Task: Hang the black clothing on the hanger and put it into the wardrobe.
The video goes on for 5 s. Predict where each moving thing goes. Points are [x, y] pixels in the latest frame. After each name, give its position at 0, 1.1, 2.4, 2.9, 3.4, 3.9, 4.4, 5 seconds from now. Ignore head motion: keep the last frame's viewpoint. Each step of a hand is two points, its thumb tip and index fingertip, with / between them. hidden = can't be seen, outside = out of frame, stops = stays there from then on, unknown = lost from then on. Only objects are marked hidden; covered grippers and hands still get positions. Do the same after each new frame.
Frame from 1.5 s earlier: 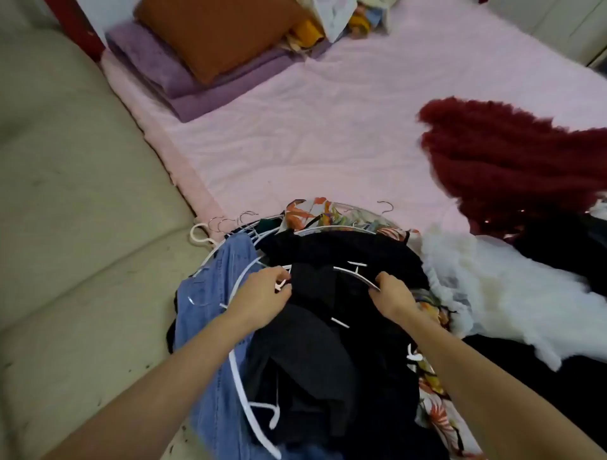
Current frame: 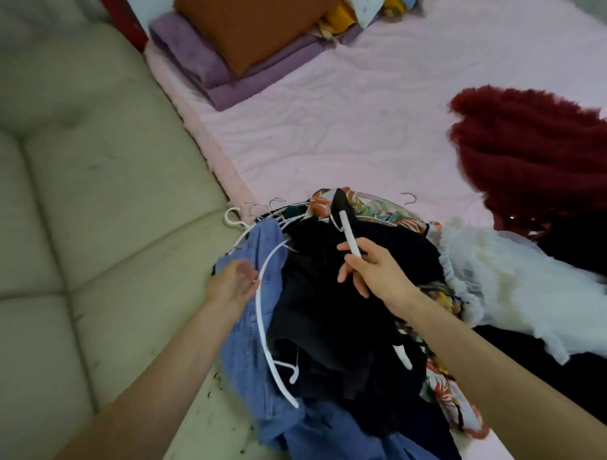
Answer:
dark gray garment on white hanger: [305, 322] [187, 387] hidden hidden hidden hidden hidden outside
black sleeveless top on white hanger: [365, 318] [308, 341] hidden hidden hidden hidden hidden outside
left hand: [249, 263]/[253, 265] [190, 240]/[201, 255] unknown
right hand: [349, 253]/[338, 253] [308, 230]/[300, 246] unknown

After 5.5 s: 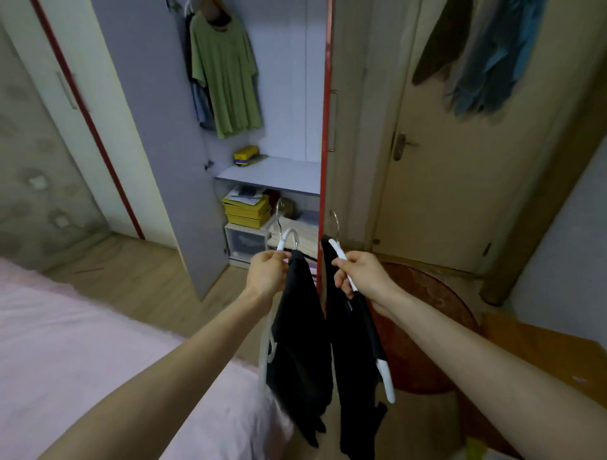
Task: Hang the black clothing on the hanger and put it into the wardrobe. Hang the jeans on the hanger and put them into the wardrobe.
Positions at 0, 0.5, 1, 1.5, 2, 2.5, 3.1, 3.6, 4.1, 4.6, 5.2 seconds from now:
dark gray garment on white hanger: [299, 346] [258, 218] [231, 160] [218, 108] [234, 73] [235, 43] [231, 42] [224, 39] [212, 43] hidden hidden
black sleeveless top on white hanger: [356, 356] [289, 220] [255, 175] [240, 112] [250, 71] [247, 40] [235, 30] [235, 36] [217, 37] [210, 56] hidden
left hand: [280, 257]/[292, 257] [250, 169]/[258, 168] [217, 115]/[225, 114] [212, 64]/[217, 65] [225, 23]/[229, 25] outside outside outside outside [254, 74]/[258, 76] [278, 172]/[285, 177]
right hand: [337, 260]/[334, 267] [278, 161]/[275, 168] [249, 113]/[246, 116] [235, 64]/[232, 63] [249, 29]/[246, 33] [245, 0]/[242, 4] outside outside [219, 3]/[220, 1] [275, 84]/[276, 90] [274, 188]/[275, 194]

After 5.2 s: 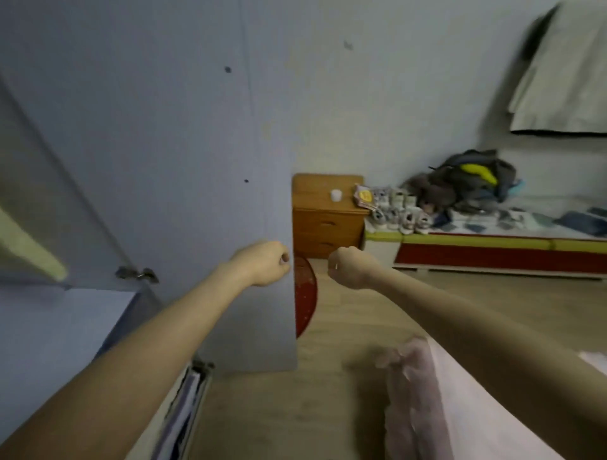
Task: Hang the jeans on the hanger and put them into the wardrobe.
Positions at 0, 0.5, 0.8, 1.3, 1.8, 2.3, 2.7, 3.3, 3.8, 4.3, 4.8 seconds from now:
left hand: [290, 263]/[287, 259] [423, 216]/[412, 219] [444, 188]/[436, 190] [499, 158]/[489, 159] outside outside outside outside outside outside unknown
right hand: [329, 269]/[332, 274] [456, 213]/[458, 221] [479, 186]/[482, 194] [535, 176]/[536, 182] outside outside outside outside outside outside unknown

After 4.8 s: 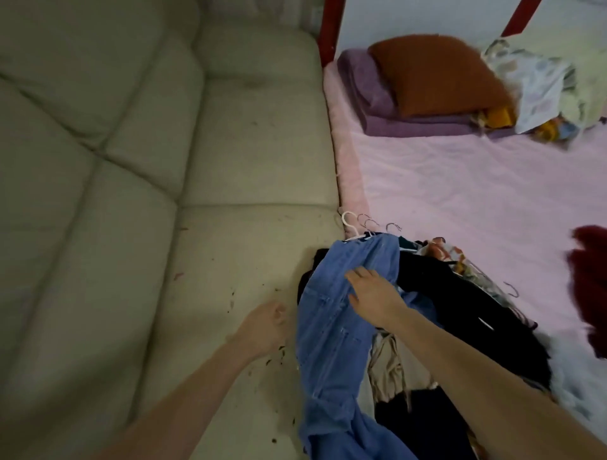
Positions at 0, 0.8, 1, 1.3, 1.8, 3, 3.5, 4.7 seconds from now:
blue jeans on wooden hanger: [337, 327] [364, 345] [361, 346] [369, 352] [375, 359] [363, 351] [224, 186] [308, 276]
left hand: [289, 316]/[287, 306] [348, 328]/[341, 341] [354, 302]/[347, 308] [370, 293]/[364, 298] [387, 293]/[388, 307] [376, 238]/[380, 274] outside/[146, 8] [369, 239]/[348, 259]
right hand: [351, 290]/[346, 271] [392, 303]/[400, 310] [391, 301]/[395, 303] [400, 319]/[403, 302] [415, 313]/[415, 312] [409, 325]/[390, 299] [234, 136]/[226, 105] [459, 315]/[449, 307]

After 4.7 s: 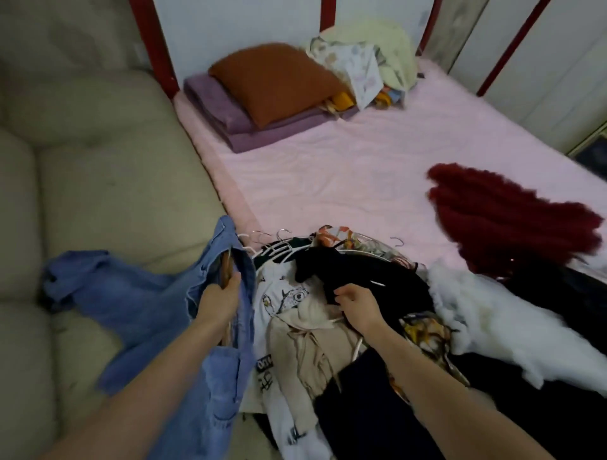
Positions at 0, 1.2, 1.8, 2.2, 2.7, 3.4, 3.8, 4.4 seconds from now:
blue jeans on wooden hanger: [185, 337] [271, 306] [259, 308] [247, 302] [238, 305] [237, 306] [205, 319] [193, 318]
black garment on white hanger: [370, 280] [362, 293] [354, 316] [352, 312] [350, 314] [350, 281] [353, 303] [324, 343]
left hand: [237, 271]/[232, 294] [313, 254]/[302, 272] [314, 253]/[296, 272] [294, 252]/[282, 270] [285, 256]/[276, 272] [255, 251]/[257, 259] [237, 248]/[234, 253] [244, 237]/[227, 243]
right hand: [342, 299]/[333, 295] [381, 288]/[379, 287] [374, 282]/[376, 286] [361, 283]/[365, 284] [362, 285]/[367, 290] [350, 234]/[345, 243] [359, 238]/[356, 251] [308, 282]/[308, 293]

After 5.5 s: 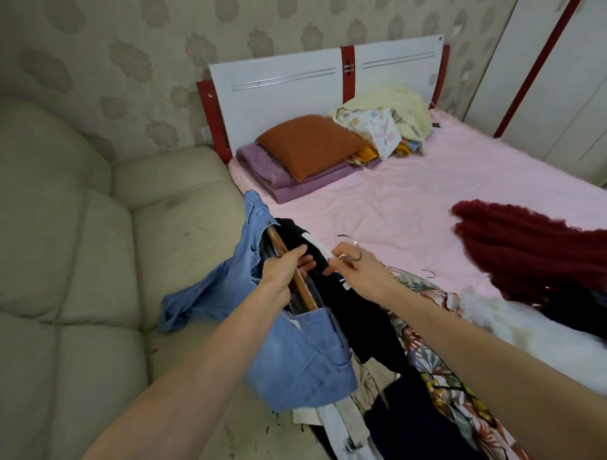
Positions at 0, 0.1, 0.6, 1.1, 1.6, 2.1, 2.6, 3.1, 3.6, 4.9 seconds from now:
blue jeans on wooden hanger: [275, 327] [283, 328] [285, 337] [296, 342] [295, 337] [317, 330] [360, 295] [363, 291] [349, 287] outside
black garment on white hanger: [351, 308] [357, 311] [359, 325] [359, 317] [355, 310] [368, 304] [406, 294] [409, 289] [396, 270] outside
floral garment on hanger: [432, 360] [432, 360] [432, 360] [432, 360] [432, 360] [432, 360] [429, 334] [431, 338] [447, 317] outside
left hand: [307, 248]/[304, 254] [319, 250]/[314, 255] [322, 256]/[316, 260] [333, 267]/[327, 265] [325, 254]/[317, 256] [357, 269]/[349, 271] [395, 268]/[392, 269] [401, 272]/[398, 270] [386, 250]/[381, 250] outside
right hand: [331, 257]/[334, 266] [330, 267]/[331, 273] [363, 313]/[360, 313] [351, 298]/[370, 301] [380, 325]/[371, 324] [382, 295]/[383, 298] [439, 274]/[438, 277] [431, 277]/[436, 282] [410, 249]/[410, 243] outside

